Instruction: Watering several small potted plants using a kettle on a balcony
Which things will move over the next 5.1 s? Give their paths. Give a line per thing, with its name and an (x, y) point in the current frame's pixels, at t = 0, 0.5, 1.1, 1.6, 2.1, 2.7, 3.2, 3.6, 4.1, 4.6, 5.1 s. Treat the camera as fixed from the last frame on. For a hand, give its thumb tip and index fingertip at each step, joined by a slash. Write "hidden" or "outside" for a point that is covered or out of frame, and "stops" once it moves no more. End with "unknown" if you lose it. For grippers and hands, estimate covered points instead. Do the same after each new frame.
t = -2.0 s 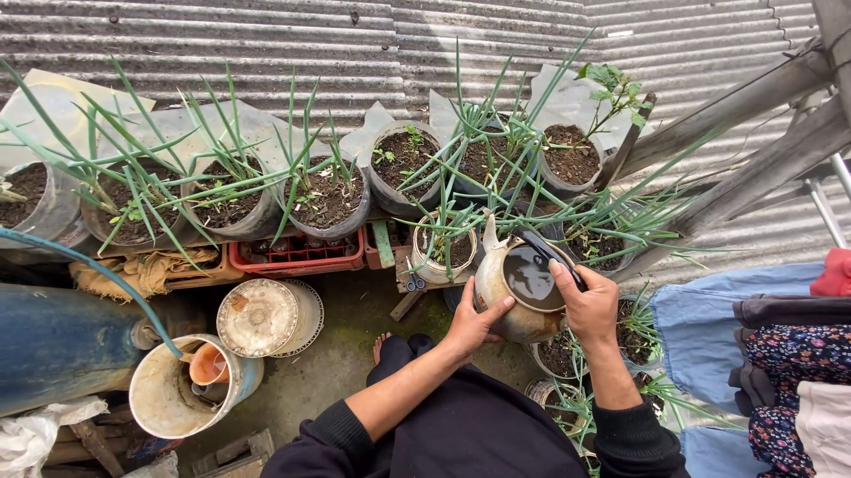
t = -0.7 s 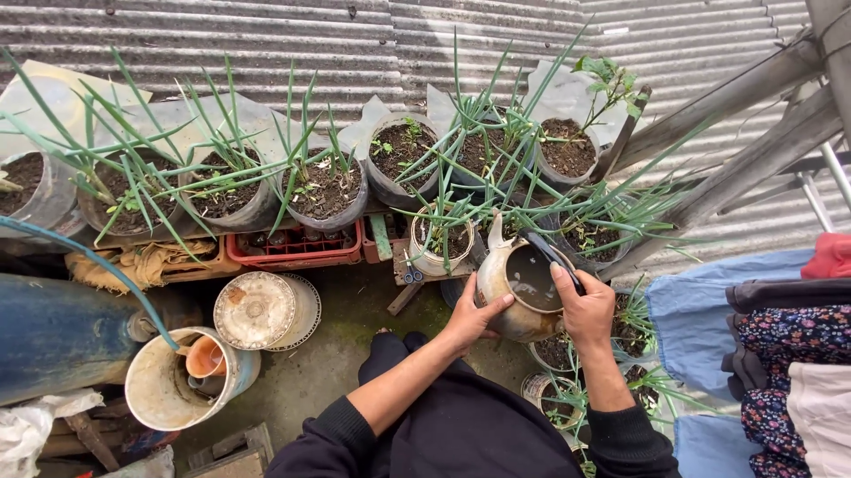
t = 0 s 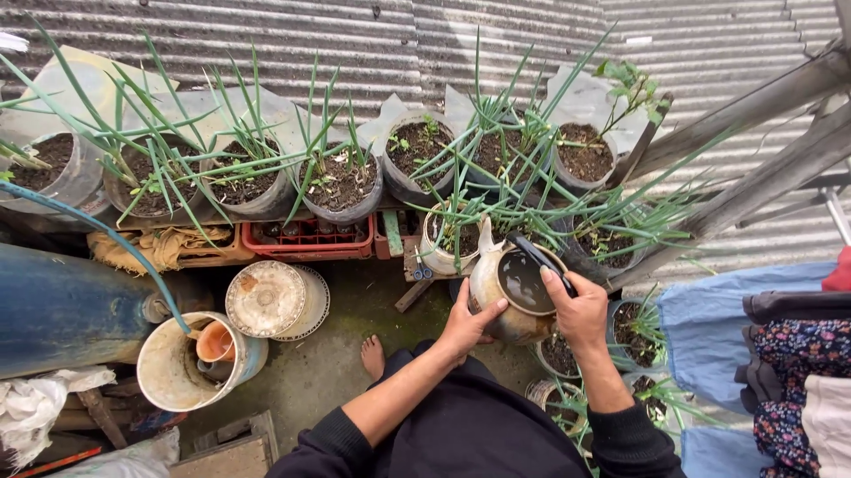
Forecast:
stained metal kettle with black handle: (519, 291) (520, 297) (535, 282) (532, 282) (537, 285) (509, 291) (497, 288) (511, 290) (511, 267) (524, 261) (521, 255)
left hand: (510, 298)/(468, 276) (513, 305)/(473, 283) (527, 287)/(487, 267) (523, 287)/(484, 268) (527, 290)/(489, 270) (499, 298)/(461, 278) (485, 295)/(447, 275) (500, 298)/(462, 277) (501, 273)/(461, 254) (513, 262)/(474, 247) (508, 255)/(470, 243)
right hand: (546, 271)/(555, 299) (543, 275)/(550, 307) (559, 262)/(566, 294) (555, 258)/(563, 292) (563, 266)/(566, 296) (536, 274)/(542, 303) (521, 271)/(529, 299) (535, 273)/(541, 301) (534, 246)/(539, 273) (554, 235)/(558, 262) (547, 227)/(553, 255)

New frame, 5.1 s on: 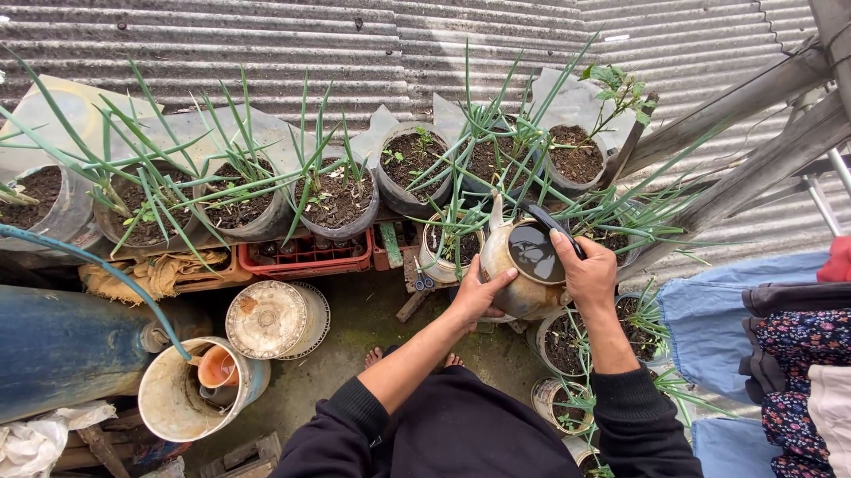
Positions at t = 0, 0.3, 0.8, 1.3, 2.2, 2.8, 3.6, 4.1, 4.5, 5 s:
stained metal kettle with black handle: (529, 264) (535, 257) (548, 268) (533, 265) (519, 267) (520, 278) (531, 280) (538, 272) (538, 273) (526, 274)
left hand: (518, 266)/(476, 255) (525, 259)/(482, 245) (537, 268)/(494, 255) (522, 269)/(480, 255) (508, 272)/(468, 257) (511, 286)/(467, 269) unknown
right hand: (553, 236)/(561, 263) (561, 226)/(567, 255) (576, 239)/(581, 266) (559, 238)/(566, 264) (543, 240)/(551, 267) (550, 250)/(557, 283) (552, 253)/(559, 282) (554, 241)/(559, 272) (554, 242)/(559, 271) (547, 243)/(554, 280)

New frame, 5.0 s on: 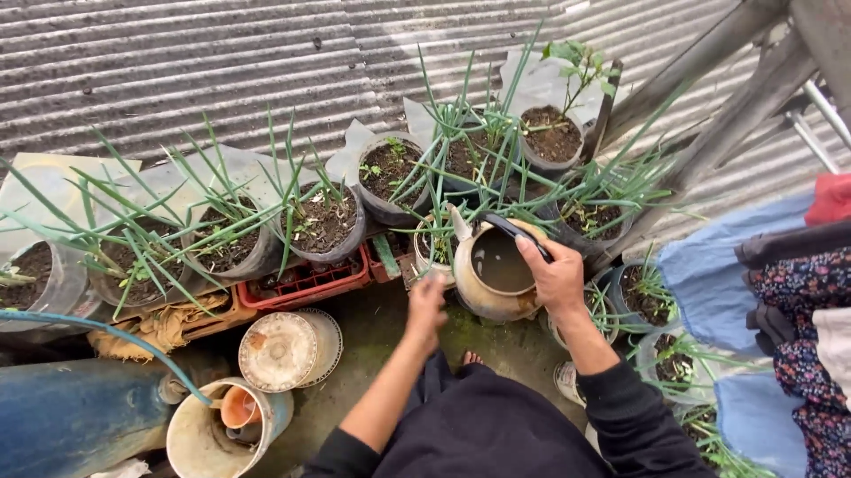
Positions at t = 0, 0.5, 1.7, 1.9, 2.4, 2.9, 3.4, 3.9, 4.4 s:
stained metal kettle with black handle: (501, 270) (510, 281) (511, 275) (512, 265) (499, 269) (514, 287) (524, 272) (511, 285) (502, 273)
left hand: (443, 275)/(432, 279) (491, 280)/(466, 273) (491, 268)/(472, 273) (493, 255)/(475, 262) (479, 261)/(462, 269) (497, 280)/(475, 282) (506, 264)/(484, 269) (493, 277)/(473, 281) (483, 266)/(461, 268)
right hand: (516, 236)/(530, 270) (543, 255)/(551, 287) (533, 242)/(546, 276) (533, 230)/(546, 263) (522, 236)/(536, 266) (545, 259)/(558, 290) (553, 242)/(564, 275) (538, 259)/(546, 287) (534, 248)/(540, 272)

